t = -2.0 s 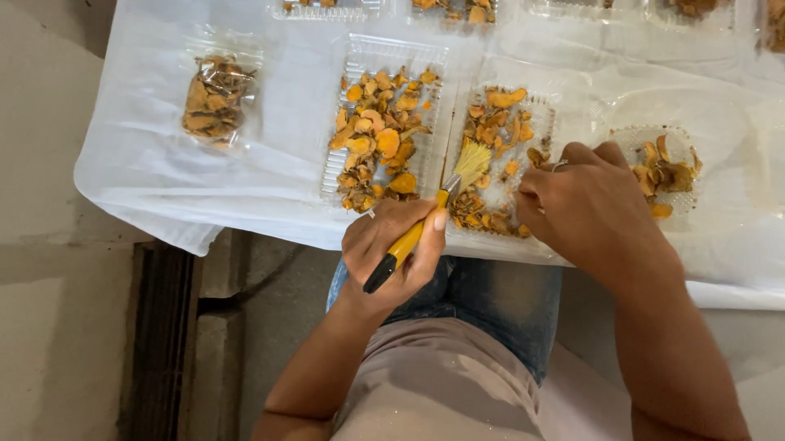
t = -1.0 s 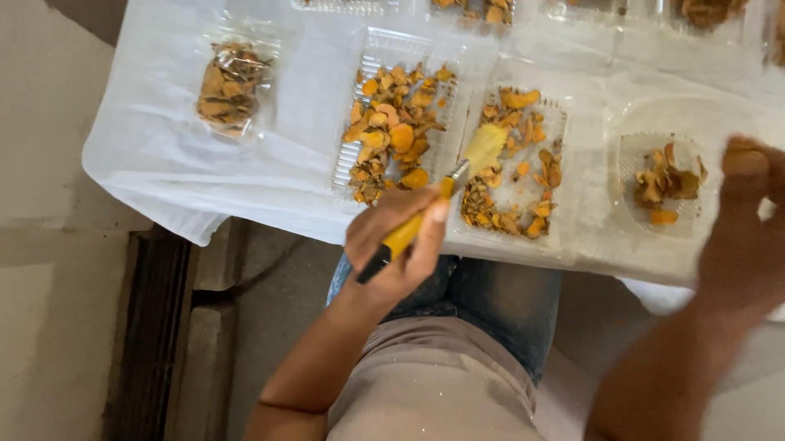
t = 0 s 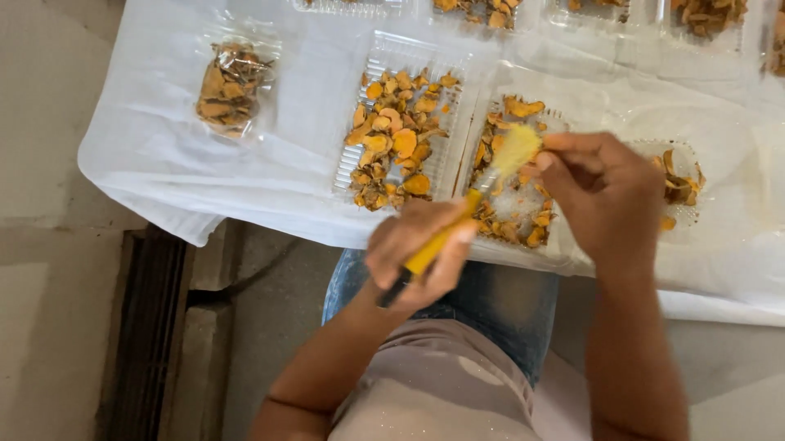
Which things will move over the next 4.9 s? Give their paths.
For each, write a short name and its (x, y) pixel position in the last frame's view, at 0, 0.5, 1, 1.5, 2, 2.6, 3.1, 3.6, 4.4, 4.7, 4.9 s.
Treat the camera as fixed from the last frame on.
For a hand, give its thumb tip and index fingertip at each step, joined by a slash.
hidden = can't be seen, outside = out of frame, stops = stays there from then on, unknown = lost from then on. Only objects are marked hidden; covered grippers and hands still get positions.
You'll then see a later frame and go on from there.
yellow-handled paintbrush: (465, 212) (454, 208) (444, 208) (441, 214) (465, 217) (457, 201) (447, 200) (474, 220) (439, 203) (433, 204) (470, 217)
dried turmeric slice: (538, 146) (537, 180) (672, 200) (682, 203) (682, 203) hidden hidden hidden hidden hidden hidden
dried turmeric slice: hidden hidden hidden (522, 173) (557, 181) hidden hidden hidden hidden hidden hidden
long dried turmeric slice: (524, 108) (524, 108) (524, 108) (524, 108) (524, 108) (524, 108) (525, 99) (557, 147) (672, 205) stops
dried turmeric slice: hidden hidden hidden hidden hidden hidden hidden hidden hidden (520, 164) (541, 157)
left hand: (465, 229)/(456, 212) (461, 222)/(459, 206) (450, 218)/(445, 202) (450, 229)/(441, 210) (465, 224)/(463, 220) (463, 214)/(456, 196) (451, 215)/(443, 195) (482, 234)/(473, 215) (445, 215)/(435, 194) (440, 219)/(432, 198) (472, 241)/(467, 223)
right hand: (542, 157)/(549, 143) (549, 193)/(571, 162) (702, 202)/(705, 183) (538, 175)/(534, 167) (581, 193)/(578, 183) (641, 145)/(632, 118) (539, 112)/(529, 106) (560, 161)/(568, 140) (530, 172)/(513, 144) (535, 171)/(527, 159) (543, 168)/(552, 148)

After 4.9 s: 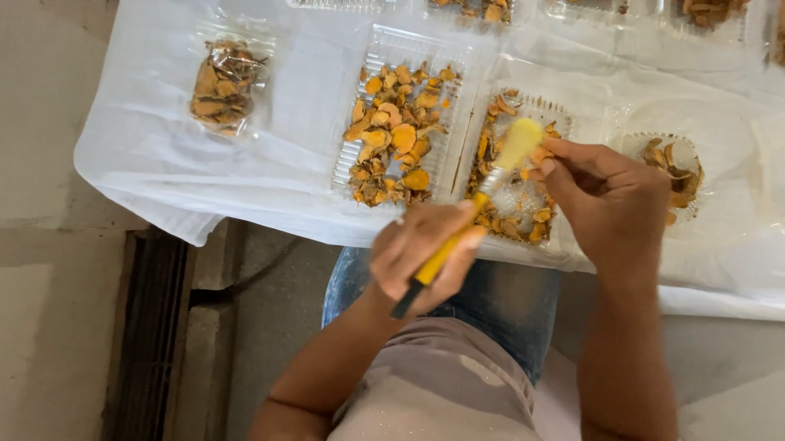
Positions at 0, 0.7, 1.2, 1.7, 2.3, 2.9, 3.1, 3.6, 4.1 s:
yellow-handled paintbrush: (470, 213) (437, 205) (425, 207) (476, 216) (469, 219) (446, 206) (434, 205) (443, 216) (478, 226)
dried turmeric slice: (540, 153) (695, 189) hidden hidden hidden hidden hidden hidden hidden
round dried turmeric slice: hidden hidden hidden hidden hidden (492, 184) (492, 184) (525, 166) (578, 164)
left hand: (472, 237)/(466, 219) (445, 217)/(435, 195) (432, 219)/(421, 198) (472, 235)/(464, 221) (473, 235)/(465, 214) (450, 219)/(441, 198) (440, 217)/(433, 196) (439, 248)/(437, 218) (489, 238)/(482, 225)
right hand: (542, 164)/(551, 144) (706, 197)/(714, 181) (489, 180)/(499, 157) (542, 168)/(543, 162) (551, 165)/(547, 158) (662, 179)/(657, 158) (515, 203)/(497, 177) (538, 167)/(534, 161) (601, 168)/(600, 164)

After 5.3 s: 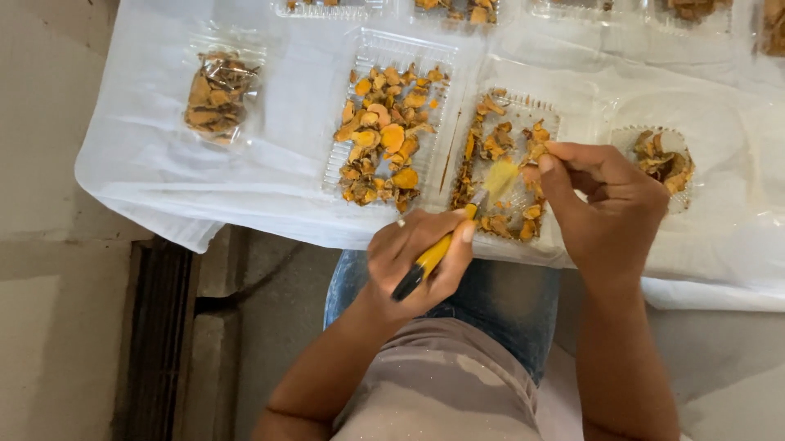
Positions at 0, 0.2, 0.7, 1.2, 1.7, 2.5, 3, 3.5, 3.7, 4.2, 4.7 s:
yellow-handled paintbrush: (461, 223) (478, 220) (461, 205) (449, 205) (475, 212) (448, 199) (478, 219) (474, 232) (458, 212) (476, 200) (466, 231)
dried turmeric slice: hidden hidden (545, 134) (532, 138) (545, 157) hidden hidden hidden hidden hidden hidden
dried turmeric slice: hidden hidden hidden hidden hidden (539, 175) (559, 154) (565, 162) hidden hidden hidden
dried turmeric slice: hidden hidden hidden hidden hidden hidden hidden hidden (530, 213) (536, 193) (541, 172)
left hand: (471, 230)/(468, 225) (477, 236)/(473, 220) (468, 219)/(459, 199) (459, 218)/(450, 198) (475, 221)/(471, 205) (457, 208)/(448, 191) (422, 270)/(465, 222) (485, 243)/(477, 231) (466, 230)/(457, 209) (488, 217)/(475, 193) (472, 254)/(460, 230)
right hand: (545, 159)/(548, 150) (544, 168)/(551, 156) (572, 158)/(566, 141) (548, 148)/(542, 132) (540, 177)/(545, 153) (538, 186)/(548, 180) (548, 166)/(553, 162) (589, 164)/(582, 162) (690, 159)/(700, 161) (537, 211)/(535, 205) (548, 179)/(555, 172)

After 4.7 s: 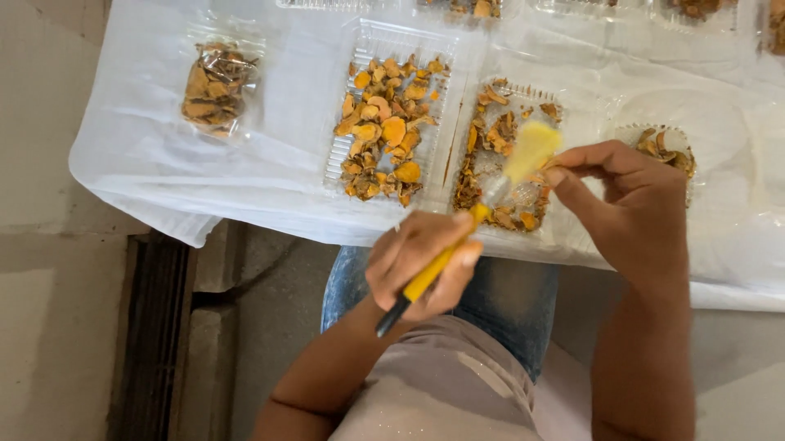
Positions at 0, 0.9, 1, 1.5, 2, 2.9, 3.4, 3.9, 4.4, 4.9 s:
yellow-handled paintbrush: (471, 224) (455, 200) (461, 194) (456, 210) (495, 221) (439, 203) (467, 226) (469, 221) (488, 219) (430, 199)
dried turmeric slice: (547, 165) (670, 157) hidden hidden hidden hidden hidden hidden hidden hidden
dried turmeric slice: hidden (532, 220) (532, 220) (538, 180) (566, 160) hidden hidden hidden hidden hidden
dried turmeric slice: hidden hidden hidden hidden hidden hidden (542, 169) (542, 170) (561, 166) hidden
left hand: (476, 248)/(465, 223) (461, 214)/(451, 192) (468, 210)/(459, 190) (464, 230)/(454, 206) (497, 234)/(491, 226) (448, 215)/(437, 196) (463, 248)/(456, 229) (478, 229)/(472, 219) (486, 232)/(484, 213) (437, 206)/(435, 194)
right hand: (552, 174)/(559, 167) (666, 171)/(671, 157) (608, 186)/(619, 169) (550, 181)/(551, 184) (573, 167)/(580, 162) (505, 225)/(496, 220) (540, 179)/(545, 164) (553, 171)/(585, 153) (552, 174)/(584, 171) (675, 155)/(682, 139)

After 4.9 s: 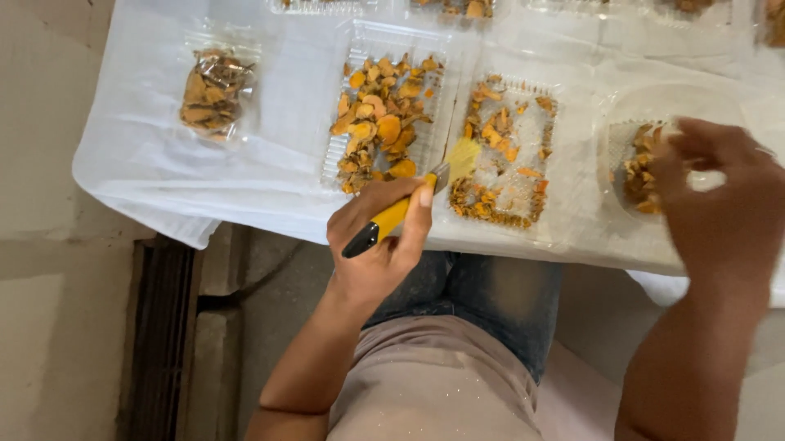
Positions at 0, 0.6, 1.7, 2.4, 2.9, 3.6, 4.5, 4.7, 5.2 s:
yellow-handled paintbrush: (417, 194) (425, 183) (457, 213) (424, 204) (427, 205) (448, 216) (417, 203) (417, 205) (455, 207)
dried turmeric slice: hidden hidden (525, 148) (657, 164) hidden hidden hidden hidden hidden
dried turmeric slice: hidden hidden hidden (486, 190) (479, 183) (536, 165) hidden hidden hidden
dried turmeric slice: hidden hidden hidden hidden hidden hidden (499, 162) (514, 159) (527, 158)
left hand: (424, 199)/(423, 188) (435, 194)/(425, 176) (459, 229)/(451, 215) (433, 212)/(425, 197) (434, 214)/(426, 198) (455, 222)/(453, 213) (426, 214)/(415, 194) (423, 225)/(414, 203) (454, 221)/(449, 206)
right hand: (663, 147)/(669, 131) (470, 163)/(472, 123) (522, 158)/(526, 144) (638, 169)/(649, 147) (491, 192)/(489, 177) (546, 174)/(552, 157) (503, 173)/(500, 168) (519, 164)/(521, 156) (530, 163)/(538, 162)

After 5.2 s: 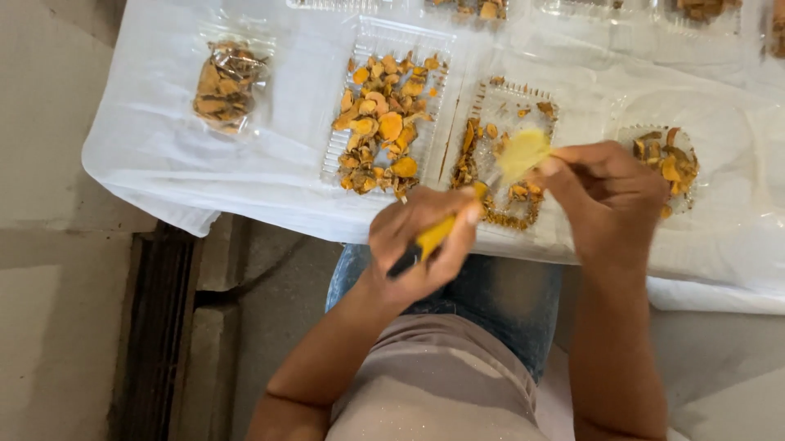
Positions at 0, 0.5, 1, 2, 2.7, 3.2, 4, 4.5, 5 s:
yellow-handled paintbrush: (470, 202) (436, 174) (439, 191) (438, 191) (436, 198) (449, 198) (423, 192) (441, 204) (467, 204)
dried turmeric slice: hidden hidden hidden hidden (528, 150) (572, 156) hidden hidden hidden
dried turmeric slice: hidden hidden hidden hidden hidden hidden hidden (519, 152) (559, 151)
left hand: (468, 216)/(464, 201) (440, 189)/(433, 170) (437, 218)/(441, 195) (446, 202)/(438, 186) (438, 218)/(432, 197) (455, 211)/(458, 202) (431, 202)/(424, 184) (440, 226)/(437, 205) (476, 210)/(473, 196)
right hand: (545, 162)/(554, 161) (621, 152)/(624, 135) (531, 139)/(533, 120) (601, 159)/(606, 141) (536, 165)/(534, 138) (581, 160)/(579, 142) (517, 167)/(508, 155) (530, 160)/(527, 149) (570, 158)/(577, 140)

